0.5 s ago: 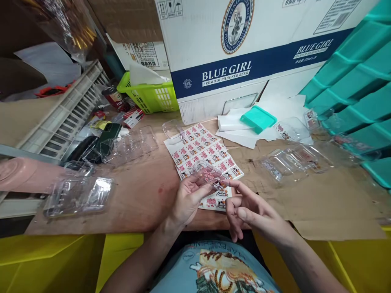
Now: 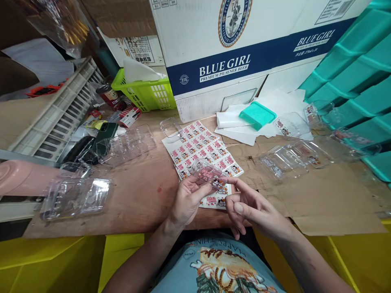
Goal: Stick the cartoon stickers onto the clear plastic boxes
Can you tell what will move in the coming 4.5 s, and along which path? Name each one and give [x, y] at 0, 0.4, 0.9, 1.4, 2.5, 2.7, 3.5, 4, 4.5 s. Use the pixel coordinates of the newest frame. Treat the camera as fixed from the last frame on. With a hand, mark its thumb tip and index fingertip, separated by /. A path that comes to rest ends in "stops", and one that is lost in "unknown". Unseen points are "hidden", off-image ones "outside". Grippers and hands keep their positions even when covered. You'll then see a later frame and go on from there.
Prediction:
clear plastic box: [209, 176] [209, 175] [208, 175] [206, 178] [308, 121] stops
partly used cartoon sticker sheet: [202, 152] [202, 152] [202, 152] [202, 152] [212, 139] [221, 155] [211, 181] [211, 183] [214, 164]
left hand: [216, 185]/[215, 172] [215, 185]/[214, 169] [214, 185]/[213, 175] [206, 176]/[209, 176] [206, 168]/[211, 166] [213, 168]/[206, 151] [206, 169]/[209, 169] [207, 169]/[207, 168] [205, 164]/[207, 156]
right hand: [234, 206]/[220, 180] [231, 203]/[219, 177] [226, 202]/[218, 178] [221, 201]/[222, 175] [225, 147]/[228, 131] [232, 144]/[235, 129] [208, 164]/[206, 166] [209, 168]/[204, 169] [244, 142]/[242, 144]

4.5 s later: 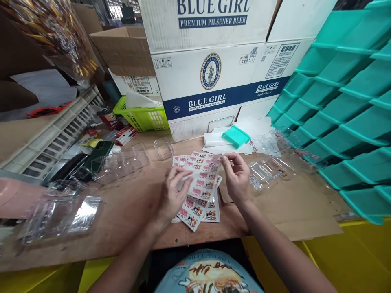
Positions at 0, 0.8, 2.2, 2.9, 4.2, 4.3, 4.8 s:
clear plastic box: [163, 149] hidden [195, 176] [199, 182] [194, 182] [195, 178] [276, 135]
partly used cartoon sticker sheet: [200, 177] [163, 146] [223, 178] [223, 178] [223, 178] [223, 178] [219, 182]
cartoon sticker: [214, 160] [225, 141] [203, 179] [203, 183] [199, 182] [200, 180] [240, 156]
left hand: [194, 177]/[195, 171] [156, 138]/[144, 125] [200, 183]/[197, 172] [206, 190]/[205, 181] [196, 184]/[200, 184] [196, 183]/[199, 182] [216, 172]/[214, 158]
right hand: [224, 158]/[223, 160] [233, 159]/[233, 151] [227, 200]/[213, 184] [221, 204]/[211, 189] [202, 208]/[209, 179] [201, 209]/[203, 182] [270, 138]/[288, 121]

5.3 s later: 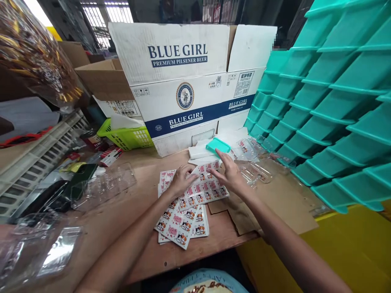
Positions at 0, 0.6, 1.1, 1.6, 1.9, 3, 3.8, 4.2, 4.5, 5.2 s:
clear plastic box: [127, 175] [127, 175] [127, 175] [127, 175] [127, 175] [139, 186] [167, 198] [180, 200] stops
partly used cartoon sticker sheet: [203, 184] [191, 213] [189, 214] [190, 201] [169, 213] [162, 209] stops
cartoon sticker: hidden hidden hidden [194, 180] hidden hidden [184, 169] [183, 205] [181, 204] [180, 203]
left hand: [197, 174]/[197, 173] [182, 189]/[183, 189] [181, 197]/[180, 194] [176, 193]/[176, 192] [186, 198]/[190, 183] [143, 204]/[145, 169] [168, 201]/[171, 196] [183, 209]/[184, 204] [184, 209]/[184, 203] [183, 210]/[182, 201]
right hand: [209, 167]/[212, 150] [183, 191]/[181, 188] [184, 196]/[181, 195] [199, 176]/[199, 180] [191, 188]/[186, 187] [141, 204]/[143, 164] [202, 196]/[190, 175] [211, 218]/[192, 207] [207, 218]/[191, 206] [206, 217]/[191, 207]

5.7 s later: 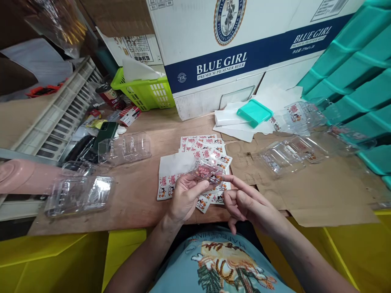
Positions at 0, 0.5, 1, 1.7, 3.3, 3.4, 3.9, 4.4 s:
clear plastic box: [209, 172] [211, 171] [212, 169] [208, 171] [320, 118] stops
partly used cartoon sticker sheet: [185, 175] [185, 175] [185, 175] [185, 175] [199, 175] [203, 186] [209, 190] [206, 169]
cartoon sticker: [209, 175] [210, 173] [211, 172] [209, 173] [321, 122] stops
left hand: [212, 183]/[211, 173] [212, 179]/[211, 170] [213, 180]/[210, 170] [203, 170]/[206, 170] [198, 161]/[198, 154] [197, 159]/[195, 154] [202, 161]/[204, 159] [204, 162]/[205, 147]
right hand: [235, 193]/[219, 178] [234, 191]/[219, 176] [235, 189]/[219, 174] [227, 189]/[216, 175] unknown

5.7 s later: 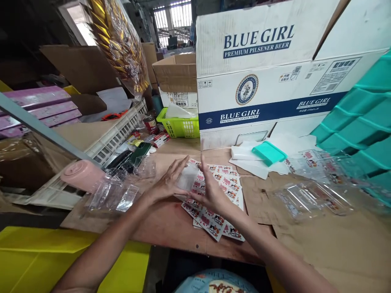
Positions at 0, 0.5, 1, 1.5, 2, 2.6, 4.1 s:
clear plastic box: [188, 177] [202, 180] [224, 191] [229, 194] [229, 193] [230, 192] [349, 180]
partly used cartoon sticker sheet: [211, 186] [211, 186] [211, 186] [211, 186] [211, 186] [211, 186] [187, 169]
cartoon sticker: hidden [224, 155] [237, 182] [229, 199] [229, 198] [229, 197] [339, 180]
left hand: [189, 194]/[188, 158] [186, 167]/[195, 174] [224, 194]/[224, 186] [233, 206]/[234, 197] [232, 206]/[233, 196] [232, 205]/[232, 196] [203, 185]/[189, 163]
right hand: [191, 194]/[207, 157] [203, 185]/[223, 156] [261, 209]/[242, 187] [261, 224]/[238, 204] [257, 223]/[237, 205] [254, 220]/[236, 203] [323, 193]/[351, 175]

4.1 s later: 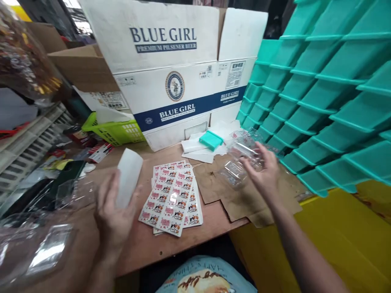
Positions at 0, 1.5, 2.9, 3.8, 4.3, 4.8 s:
clear plastic box: [244, 148] [188, 154] stops
clear plastic box: [117, 192] [117, 192] [120, 188] [163, 184] [171, 188] [170, 189]
partly used cartoon sticker sheet: [128, 178] [168, 211] [121, 198] stops
cartoon sticker: [244, 149] [192, 156] stops
cartoon sticker: hidden hidden [180, 152] [173, 167] [171, 190] [169, 191]
left hand: [148, 189]/[126, 171] [162, 185]/[165, 185] [131, 191]/[116, 176] [162, 191]/[164, 183] [173, 195]/[175, 190] [173, 196]/[174, 189]
right hand: [239, 161]/[251, 143] [166, 183]/[163, 181] [191, 167]/[189, 159] [192, 188]/[181, 174] [196, 200]/[181, 193] [193, 201]/[181, 192]

